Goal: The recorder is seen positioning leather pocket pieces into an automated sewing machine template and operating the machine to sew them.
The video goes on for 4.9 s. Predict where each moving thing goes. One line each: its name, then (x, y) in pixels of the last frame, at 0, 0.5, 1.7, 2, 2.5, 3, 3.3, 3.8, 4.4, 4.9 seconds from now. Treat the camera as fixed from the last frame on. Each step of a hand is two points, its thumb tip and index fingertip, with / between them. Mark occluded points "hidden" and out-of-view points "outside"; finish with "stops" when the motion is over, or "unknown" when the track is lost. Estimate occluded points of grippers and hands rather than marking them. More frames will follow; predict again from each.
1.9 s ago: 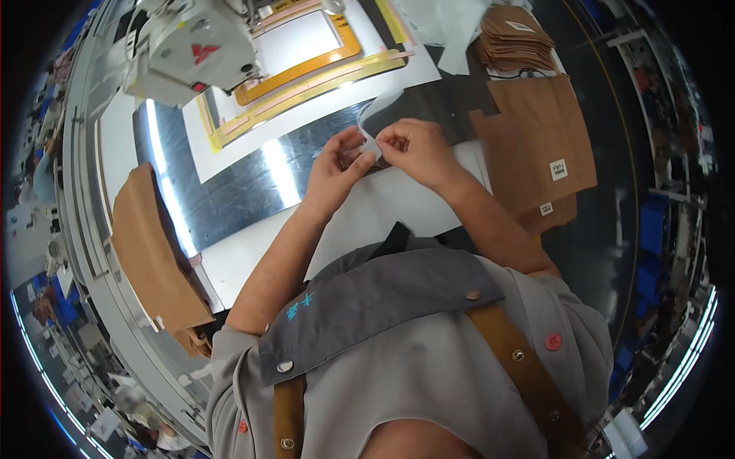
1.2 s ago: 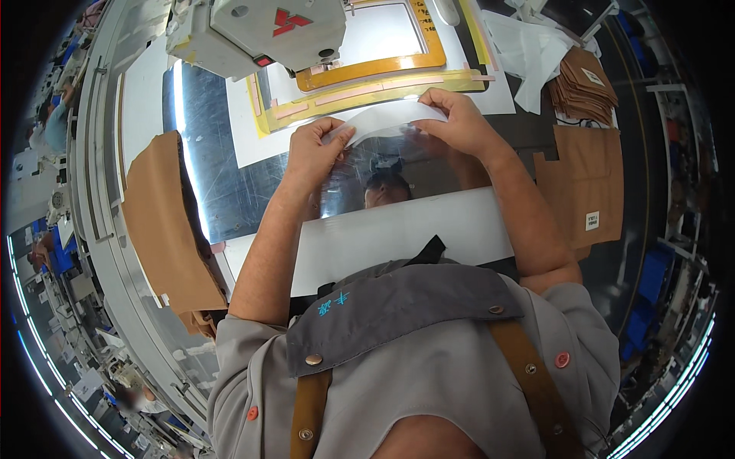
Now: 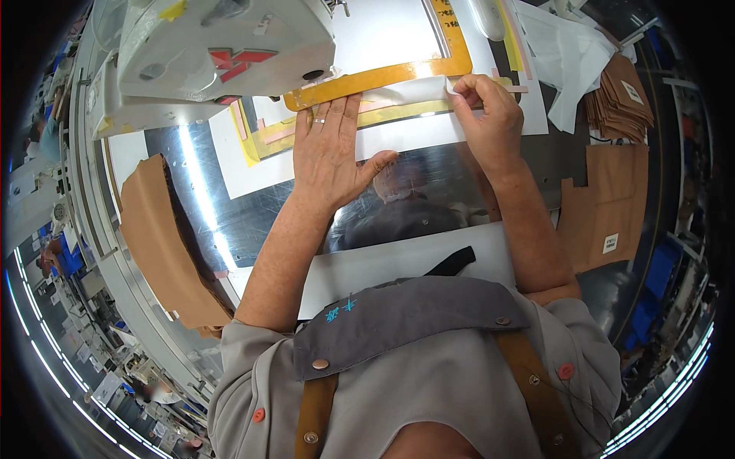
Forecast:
left hand: (397, 154)/(352, 92) (394, 150)/(346, 91) (387, 147)/(346, 89) (384, 147)/(342, 91) (387, 148)/(344, 90) (387, 143)/(338, 86) (393, 143)/(348, 84) (391, 130)/(342, 76) (313, 168)/(287, 150) (207, 276)/(205, 277)
right hand: (450, 96)/(460, 86) (450, 102)/(456, 96) (437, 113)/(439, 88) (434, 132)/(451, 88) (429, 121)/(453, 83) (429, 116)/(453, 83) (419, 130)/(438, 82) (410, 108)/(446, 73) (448, 106)/(465, 70) (465, 135)/(470, 101)

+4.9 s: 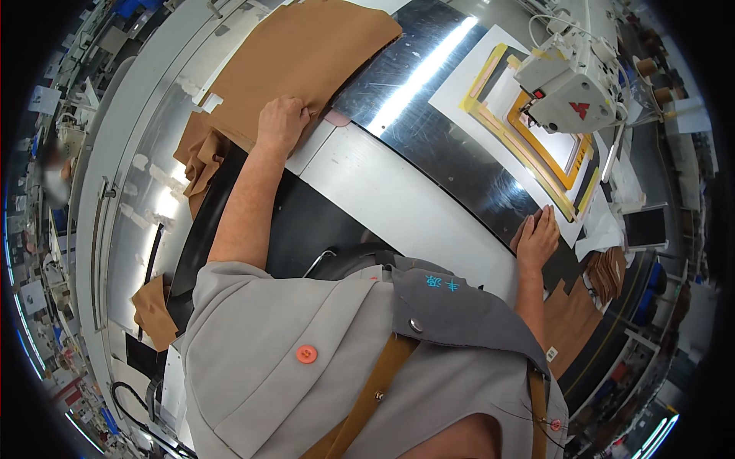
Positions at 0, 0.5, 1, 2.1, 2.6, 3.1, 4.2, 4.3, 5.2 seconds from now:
large brown fabric panel: (293, 67) (311, 68) (309, 73) (479, 195) (453, 203) (483, 200) (485, 212) (486, 209) (515, 148)
left hand: (306, 111)/(299, 109) (286, 61)/(281, 63) (270, 79)/(268, 86) (450, 268)/(447, 261) (412, 222)/(414, 191) (412, 172)/(410, 158) (472, 119)/(461, 118) (474, 117)/(464, 116) (456, 59)/(456, 54)
right hand: (530, 220)/(546, 207) (509, 226)/(524, 207) (442, 213)/(441, 189) (572, 251)/(547, 227) (500, 176)/(518, 162) (548, 229)/(550, 222) (557, 196)/(559, 200) (559, 193)/(561, 195) (586, 133)/(589, 138)

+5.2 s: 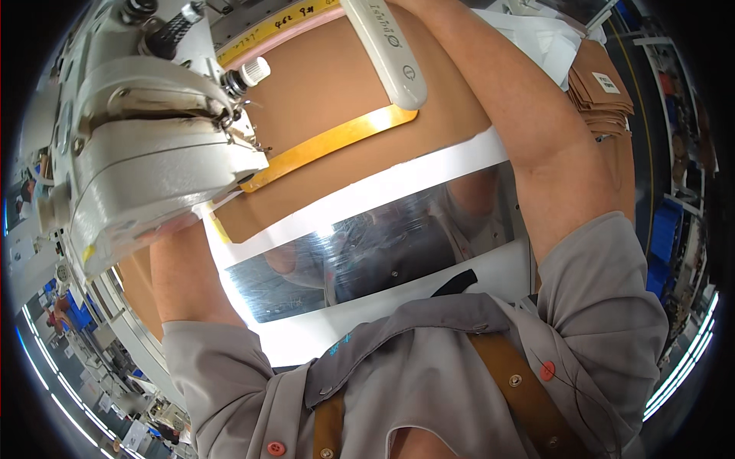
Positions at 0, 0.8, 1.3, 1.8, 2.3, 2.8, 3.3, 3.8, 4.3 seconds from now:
large brown fabric panel: (333, 98) (323, 101) (320, 98) (321, 97) (312, 106) (306, 108) (312, 111) (308, 114) (315, 97)
left hand: (183, 164)/(179, 155) (229, 184)/(222, 176) (239, 196)/(223, 179) (250, 236)/(227, 211) (272, 227)/(237, 197) (274, 217)/(236, 191) (279, 217)/(228, 191) (277, 217)/(231, 192) (279, 217)/(242, 187)
right hand: outside (422, 86)/(429, 40) (410, 8)/outside (452, 123)/(452, 85) (456, 137)/(453, 96) (457, 136)/(452, 97) (453, 142)/(445, 98) unknown

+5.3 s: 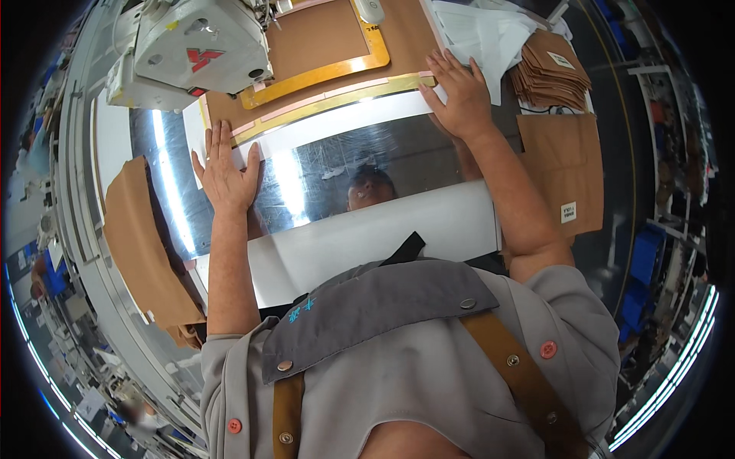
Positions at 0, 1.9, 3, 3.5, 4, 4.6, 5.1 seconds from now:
large brown fabric panel: (316, 48) (309, 48) (328, 97) stops
brown pocket piece with white label: (554, 56) (554, 56) (551, 52) (558, 56) (393, 131) (328, 50) (320, 52)
left hand: (252, 148)/(223, 122) (242, 145)/(219, 126) (227, 151)/(213, 132) (350, 132)/(347, 122) (346, 128)/(347, 117) (286, 108)/(277, 97) (296, 116)/(278, 89)
right hand: (423, 86)/(429, 59) (423, 86)/(417, 63) (537, 66)/(539, 62) (529, 80)/(534, 82) (375, 91)/(373, 91) (290, 16)/(295, 15) (280, 22)/(284, 18)

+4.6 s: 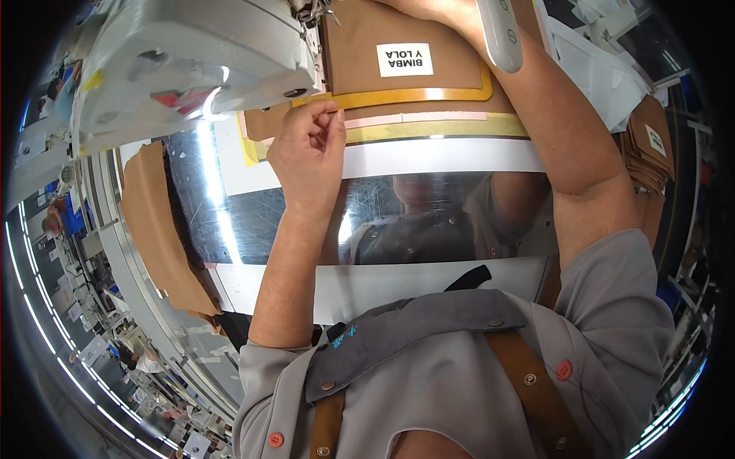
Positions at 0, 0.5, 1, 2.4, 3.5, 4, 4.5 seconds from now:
brown pocket piece with white label: (402, 48) (392, 50) (393, 53) (389, 56) (374, 55) (373, 54) (380, 44)
left hand: (339, 118)/(329, 102) (350, 128)/(331, 90) (349, 120)/(326, 92) (336, 125)/(320, 92) (364, 127)/(337, 89) (370, 127)/(338, 86) (381, 120)/(347, 81)
right hand: outside outside (341, 0)/outside (325, 9)/(330, 2) (333, 60)/(327, 14) (334, 63)/(330, 18) (329, 57)/(325, 12)

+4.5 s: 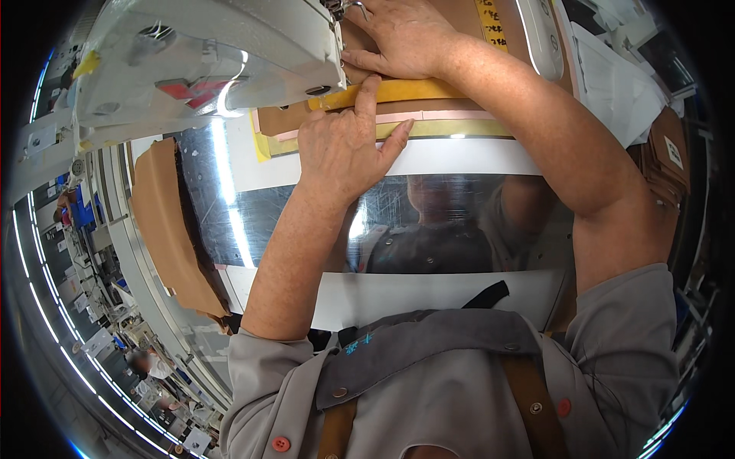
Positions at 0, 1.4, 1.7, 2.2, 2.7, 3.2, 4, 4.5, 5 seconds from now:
brown pocket piece with white label: (408, 44) (411, 73) (414, 80) (416, 98) (422, 117) (418, 127) (427, 128) stops
left hand: (406, 123)/(372, 82) (415, 168)/(380, 120) (421, 180)/(386, 129) (420, 194)/(390, 144) (417, 211)/(394, 165) (411, 222)/(396, 183) (424, 154)/(407, 92) (434, 152)/(434, 93) (439, 148)/(440, 89)
right hand: (353, 56)/(349, 9) (367, 62)/(354, 38) (368, 74)/(357, 48) (372, 96)/(359, 67) (375, 117)/(362, 84) (374, 132)/(362, 98) (454, 149)/(466, 99) (445, 147)/(451, 95) (452, 142)/(456, 96)

